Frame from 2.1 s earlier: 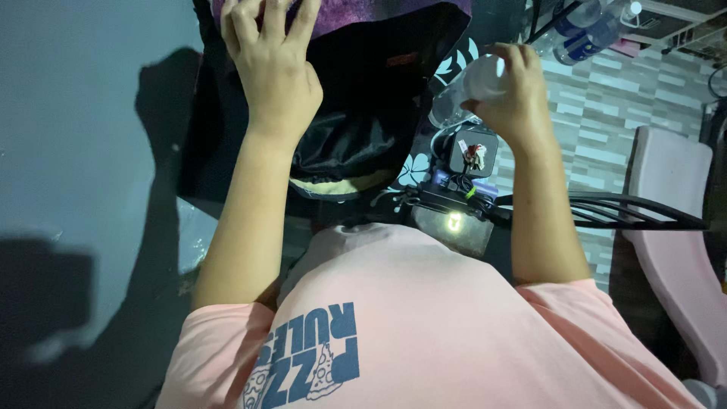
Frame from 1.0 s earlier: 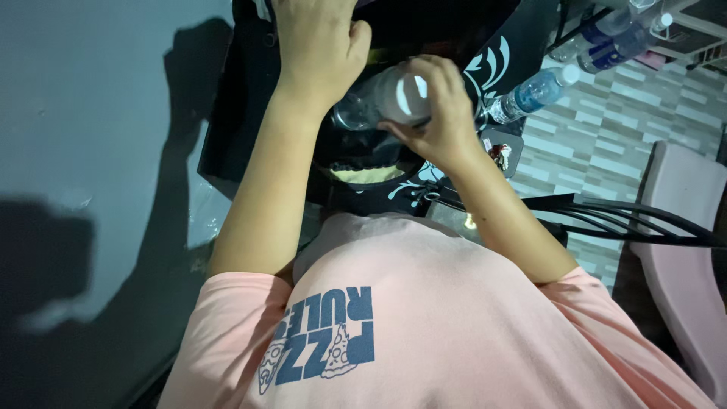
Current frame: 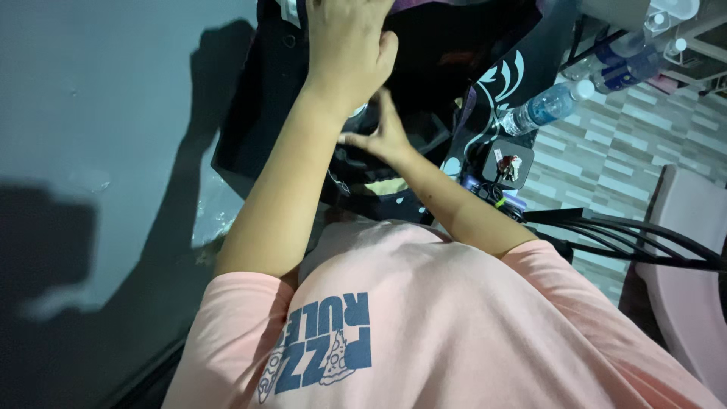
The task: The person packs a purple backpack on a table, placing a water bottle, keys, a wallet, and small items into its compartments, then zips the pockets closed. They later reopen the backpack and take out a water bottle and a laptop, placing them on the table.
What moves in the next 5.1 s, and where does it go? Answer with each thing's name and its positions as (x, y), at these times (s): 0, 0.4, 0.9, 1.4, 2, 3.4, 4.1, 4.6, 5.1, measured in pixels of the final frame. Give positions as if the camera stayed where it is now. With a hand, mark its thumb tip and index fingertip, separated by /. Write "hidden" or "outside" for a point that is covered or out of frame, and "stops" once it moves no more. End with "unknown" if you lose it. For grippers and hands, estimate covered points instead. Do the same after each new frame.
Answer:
purple backpack with black lining: (403, 85) (413, 72) (413, 67) (429, 67) (426, 79) (400, 77) (416, 58) (423, 63) (418, 59)
clear bottle with wide white lid: (356, 112) (317, 76) (331, 84) stops
small water bottle with blue label: (548, 107) (548, 107) (548, 107) (554, 103) (575, 95) (455, 91) (457, 83) (461, 86) (433, 124)
left hand: (383, 28)/outside (386, 36)/outside (399, 48)/outside (400, 56)/outside (397, 55)/outside (366, 46)/outside (397, 19)/outside (416, 26)/outside unknown
right hand: (341, 137)/(367, 83) (340, 124)/(342, 91) (491, 110)/(525, 74) (538, 102)/(588, 86) (566, 98)/(622, 61) (444, 102)/(473, 67) (446, 98)/(477, 58) (451, 94)/(483, 52) (465, 90)/(499, 53)

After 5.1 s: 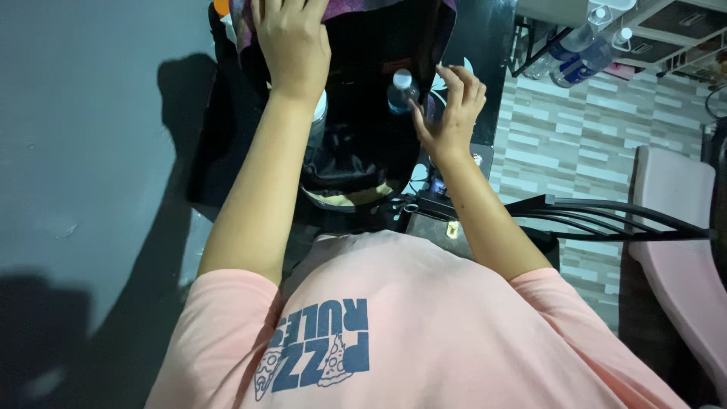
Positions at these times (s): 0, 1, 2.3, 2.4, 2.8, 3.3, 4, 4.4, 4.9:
purple backpack with black lining: (356, 87) (343, 82) (350, 159) (341, 156) (300, 157) (283, 150) (320, 160) (331, 163) (328, 168)
brown wallet with gold clasp: (441, 236) (441, 236) (445, 270) (437, 274) (436, 276) (436, 262) (444, 254) (442, 269) (441, 277)
right hand: (416, 105)/(440, 68) (430, 100)/(465, 65) (466, 273)/(469, 253) (453, 286)/(457, 262) (413, 297)/(419, 261) (448, 280)/(473, 264) (468, 262)/(478, 267) (476, 267)/(475, 267) (475, 275)/(473, 275)

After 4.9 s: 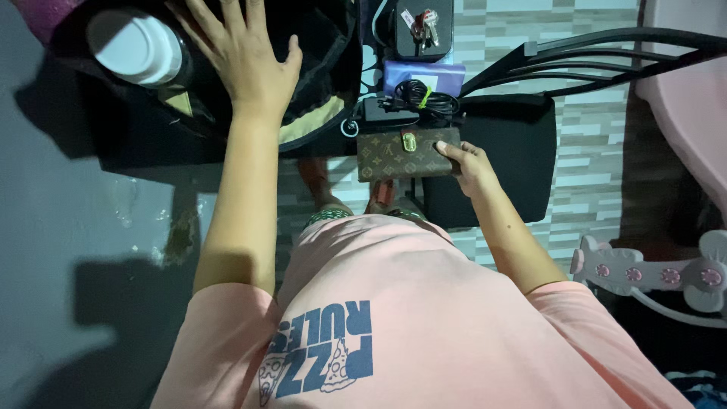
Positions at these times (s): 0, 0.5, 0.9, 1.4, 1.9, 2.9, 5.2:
purple backpack with black lining: (216, 51) (239, 49) (225, 9) outside outside outside hidden
brown wallet with gold clasp: (408, 155) (429, 148) (292, 2) outside outside (286, 8) (233, 33)
left hand: (283, 42)/outside (232, 42)/outside (189, 29)/outside (169, 4)/outside outside (252, 21)/outside outside
right hand: (442, 143)/(442, 143) (466, 140)/(472, 125) (341, 25)/outside (256, 3)/outside (262, 0)/outside (310, 31)/outside unknown

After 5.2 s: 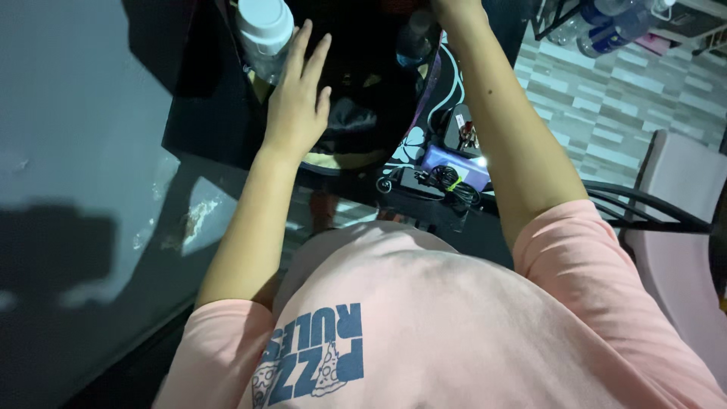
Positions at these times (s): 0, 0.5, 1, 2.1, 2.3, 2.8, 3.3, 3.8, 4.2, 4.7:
keys with red and white tag: (467, 133) (467, 133) (467, 133) (474, 162) (475, 156) (510, 153) (520, 150) (548, 138) (513, 120) (445, 129)
black square case: (463, 134) (463, 134) (463, 134) (463, 134) (463, 134) (465, 150) (466, 144) (495, 130) (393, 97) (353, 81)
left hand: (327, 88)/(328, 36) (306, 91)/(313, 52) (332, 110)/(346, 74) (450, 176)/(462, 127) (452, 172)/(462, 123) (455, 172)/(474, 120) (453, 174)/(474, 119) (482, 166)/(502, 98) (392, 137)/(385, 54) (344, 92)/(356, 45)

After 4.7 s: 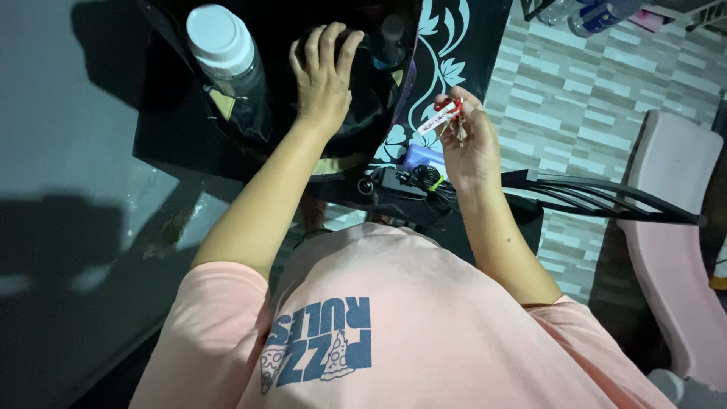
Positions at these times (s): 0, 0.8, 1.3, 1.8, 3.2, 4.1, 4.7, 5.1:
keys with red and white tag: (448, 117) (424, 105) (359, 42) (354, 36) hidden (370, 116) stops
black square case: (352, 70) (350, 89) hidden hidden hidden (436, 164) stops
black charger with green cable tie: (420, 183) (420, 183) (420, 183) (420, 183) (420, 183) (443, 226) (445, 229) (448, 223)
left hand: (343, 82)/(357, 32) (345, 94)/(335, 34) (351, 65)/(344, 41) (346, 55)/(343, 39) (364, 57)/(364, 40) (430, 243)/(443, 202) (422, 241)/(432, 213) (427, 237)/(429, 208)
right hand: (468, 106)/(457, 92) (444, 94)/(436, 79) (366, 27)/(365, 4) (358, 45)/(353, 18) (384, 69)/(375, 38) (454, 246)/(461, 217) (461, 249)/(470, 223) (468, 245)/(475, 217)

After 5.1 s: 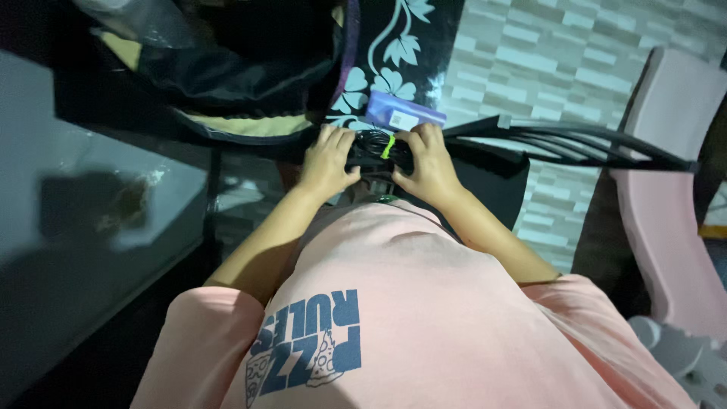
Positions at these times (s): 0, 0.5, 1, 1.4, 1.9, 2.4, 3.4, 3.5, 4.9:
black charger with green cable tie: (378, 150) (275, 29) outside outside outside outside stops
flat purple packet: (406, 115) (406, 115) (406, 115) (406, 115) (406, 115) (406, 115) (400, 82) (402, 86) (397, 10)
left hand: (357, 168)/(353, 133) (268, 66)/(230, 19) outside outside outside/(183, 7) outside (385, 92)/(386, 40) (389, 96)/(377, 39) (373, 54)/outside
right hand: (396, 171)/(398, 136) (309, 55)/outside outside outside outside outside (416, 107)/(418, 67) (416, 113)/(423, 70) (427, 53)/(441, 7)

